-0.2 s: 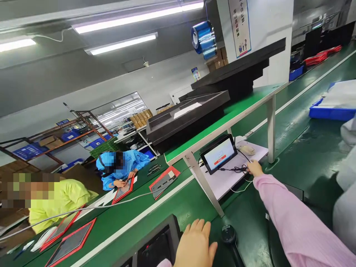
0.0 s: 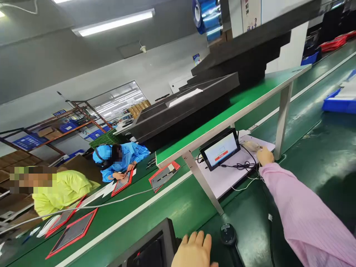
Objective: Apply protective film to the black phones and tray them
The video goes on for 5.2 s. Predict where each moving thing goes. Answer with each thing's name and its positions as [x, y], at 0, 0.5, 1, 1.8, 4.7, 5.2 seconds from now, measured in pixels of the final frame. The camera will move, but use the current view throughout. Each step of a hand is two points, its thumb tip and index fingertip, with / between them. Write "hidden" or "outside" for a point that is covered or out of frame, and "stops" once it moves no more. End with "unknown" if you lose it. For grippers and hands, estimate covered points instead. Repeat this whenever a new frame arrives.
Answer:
white wired computer mouse: [252, 146] [247, 143] [275, 152] [289, 210] [294, 213] [290, 213]

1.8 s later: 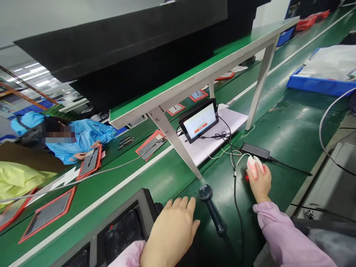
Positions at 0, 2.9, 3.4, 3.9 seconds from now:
right hand: [249, 169]/[254, 163] [251, 172]/[250, 168] stops

